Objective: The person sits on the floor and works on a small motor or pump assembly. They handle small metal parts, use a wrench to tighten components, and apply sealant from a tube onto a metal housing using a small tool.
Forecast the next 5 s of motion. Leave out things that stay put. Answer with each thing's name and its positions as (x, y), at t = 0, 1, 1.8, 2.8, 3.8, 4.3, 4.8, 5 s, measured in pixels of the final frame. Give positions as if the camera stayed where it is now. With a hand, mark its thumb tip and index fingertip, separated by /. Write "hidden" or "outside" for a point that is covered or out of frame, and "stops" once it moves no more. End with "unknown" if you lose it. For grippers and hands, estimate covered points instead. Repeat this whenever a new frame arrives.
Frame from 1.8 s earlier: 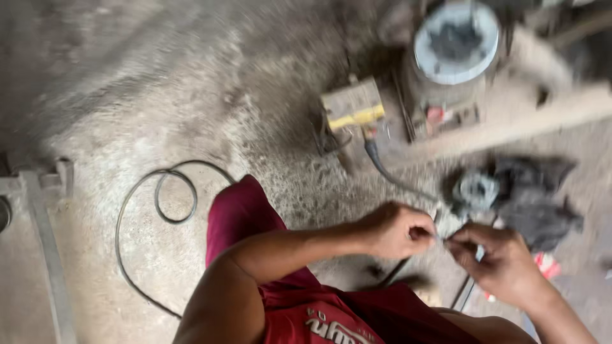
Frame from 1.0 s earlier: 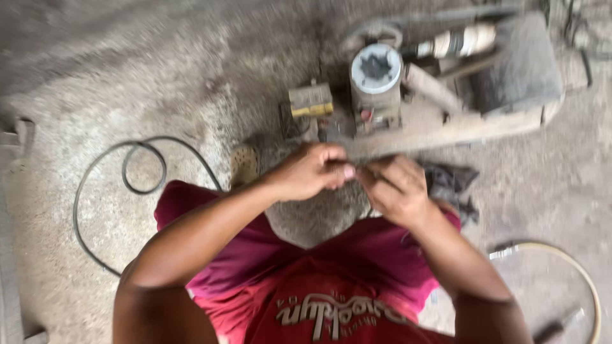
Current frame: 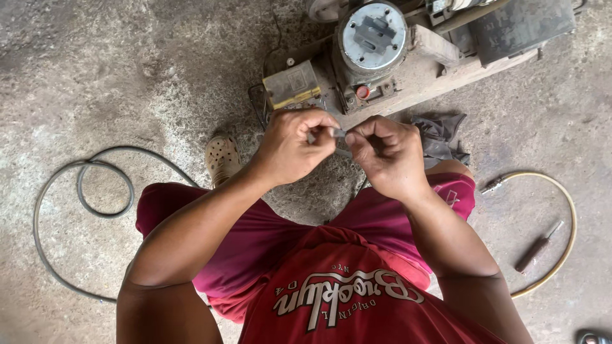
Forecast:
small thin metal strip: (339, 133) (328, 146) (342, 141) (371, 176) hidden hidden (345, 126) (348, 127)
left hand: (333, 134)/(334, 135) (319, 141)/(316, 144) (341, 146)/(333, 145) (368, 171)/(360, 175) (361, 147)/(354, 148) (348, 120)/(343, 125) (342, 139)/(343, 133) (340, 143)/(343, 131)
right hand: (352, 138)/(355, 143) (338, 150)/(344, 152) (351, 146)/(347, 141) (383, 181)/(378, 175) (361, 151)/(360, 147) (355, 127)/(348, 131) (360, 132)/(351, 122) (357, 134)/(359, 126)

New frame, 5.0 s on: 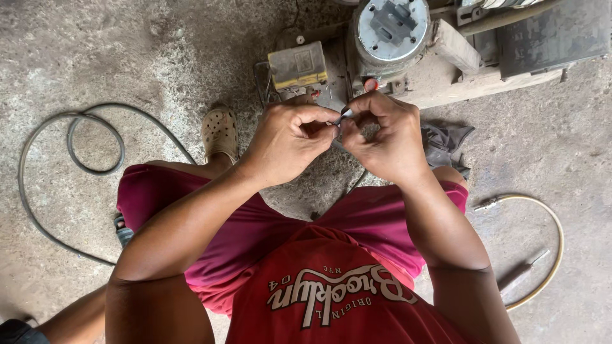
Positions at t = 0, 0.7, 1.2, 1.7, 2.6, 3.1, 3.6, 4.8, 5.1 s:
small thin metal strip: (344, 115) (350, 134) hidden hidden (413, 173) (435, 189) hidden (416, 170) (368, 146)
dark gray rag: (444, 145) (444, 145) (444, 145) (452, 158) (443, 162) (448, 172) (442, 170) (427, 143) (427, 143)
left hand: (332, 131)/(338, 118) (342, 141)/(342, 135) (391, 174)/(392, 171) (434, 168)/(434, 169) (410, 173)/(409, 174) (445, 168)/(460, 157) (446, 184)/(458, 178) (411, 170)/(418, 155) (364, 149)/(370, 135)
right hand: (352, 124)/(356, 116) (366, 131)/(359, 131) (459, 156)/(460, 156) (431, 166)/(434, 164) (444, 161)/(457, 158) (440, 193)/(436, 196) (436, 184)/(433, 186) (418, 181)/(427, 173) (374, 151)/(377, 156)

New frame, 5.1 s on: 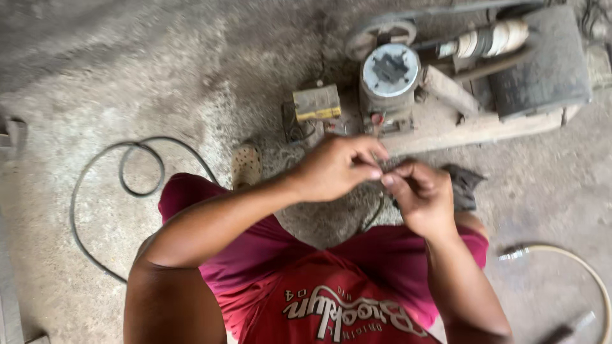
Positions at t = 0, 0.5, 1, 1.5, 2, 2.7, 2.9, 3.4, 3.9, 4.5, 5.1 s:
small thin metal strip: (383, 170) (355, 138) (354, 128) (363, 131) (402, 67) (402, 68) (405, 69) hidden hidden hidden hidden
left hand: (379, 172)/(385, 160) (345, 140)/(351, 126) (344, 123)/(346, 112) (355, 130)/(351, 127) (369, 55)/(382, 58) (377, 67)/(392, 66) (376, 71)/(389, 68) (376, 76)/(390, 71) (327, 100)/(331, 104) (266, 160)/(265, 167) (289, 159)/(287, 157)
right hand: (389, 176)/(391, 181) (369, 146)/(367, 149) (370, 140)/(370, 141) (368, 144)/(372, 135) (415, 80)/(414, 78) (415, 81)/(408, 70) (424, 77)/(417, 73) (433, 109)/(414, 80) (460, 152)/(444, 143) (344, 212)/(345, 213) (347, 225)/(347, 218)

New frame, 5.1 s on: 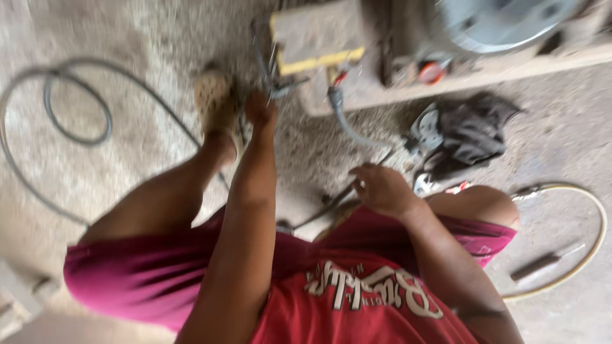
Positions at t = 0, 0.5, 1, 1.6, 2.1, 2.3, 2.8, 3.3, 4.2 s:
small thin metal strip: hidden hidden (325, 161) (394, 179) (421, 139) (410, 152) (401, 142) (379, 160) (378, 170)
left hand: (271, 88)/(268, 85) (271, 109)/(270, 105) (318, 161)/(312, 162) (388, 179)/(374, 178) (392, 145)/(400, 126) (405, 151)/(394, 152) (375, 132)/(374, 128) (360, 139)/(353, 136) (356, 146)/(343, 146)
right hand: (351, 185)/(350, 174) (355, 184)/(353, 170) (325, 171)/(325, 165) (403, 183)/(415, 185) (444, 157)/(443, 168) (415, 161)/(423, 158) (423, 164)/(430, 159) (391, 174)/(399, 175) (396, 184)/(403, 187)

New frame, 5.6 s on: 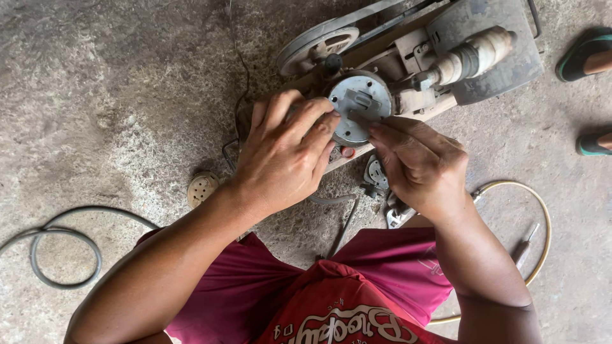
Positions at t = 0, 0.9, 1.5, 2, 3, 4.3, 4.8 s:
left hand: (328, 144)/(329, 120) (325, 145)/(337, 116) (326, 148)/(337, 116) (328, 149)/(337, 115) (330, 147)/(339, 113) (317, 145)/(334, 111) (296, 167)/(297, 166)
right hand: (375, 137)/(376, 125) (404, 147)/(386, 128) (394, 155)/(376, 129) (394, 155)/(375, 129) (392, 147)/(377, 126) (391, 152)/(374, 129) (451, 164)/(443, 152)

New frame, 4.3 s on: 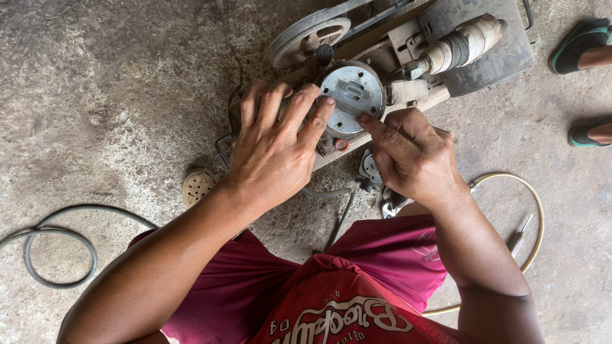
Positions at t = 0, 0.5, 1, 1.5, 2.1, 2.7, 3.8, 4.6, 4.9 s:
red and white sealant pack: hidden hidden (449, 224) (449, 224) (427, 225) (413, 248) (384, 274) (403, 268) (404, 263)
flat metal blade tool: hidden hidden (443, 252) (425, 243) (425, 242) (412, 263) (395, 271) (415, 274) (411, 265)
left hand: (309, 138)/(325, 103) (288, 159)/(289, 158) (330, 229)/(341, 216) (374, 232)/(368, 233) (406, 239)/(402, 229) (397, 271)/(404, 259) (373, 279)/(380, 266) (390, 222)/(393, 218) (384, 169)/(388, 160)
right hand: (383, 143)/(364, 120) (443, 154)/(434, 142) (473, 184)/(469, 173) (426, 245)/(429, 240) (414, 238)/(423, 242) (393, 262)/(396, 257) (372, 271)/(376, 269) (393, 264)/(395, 264) (395, 255)/(396, 258)

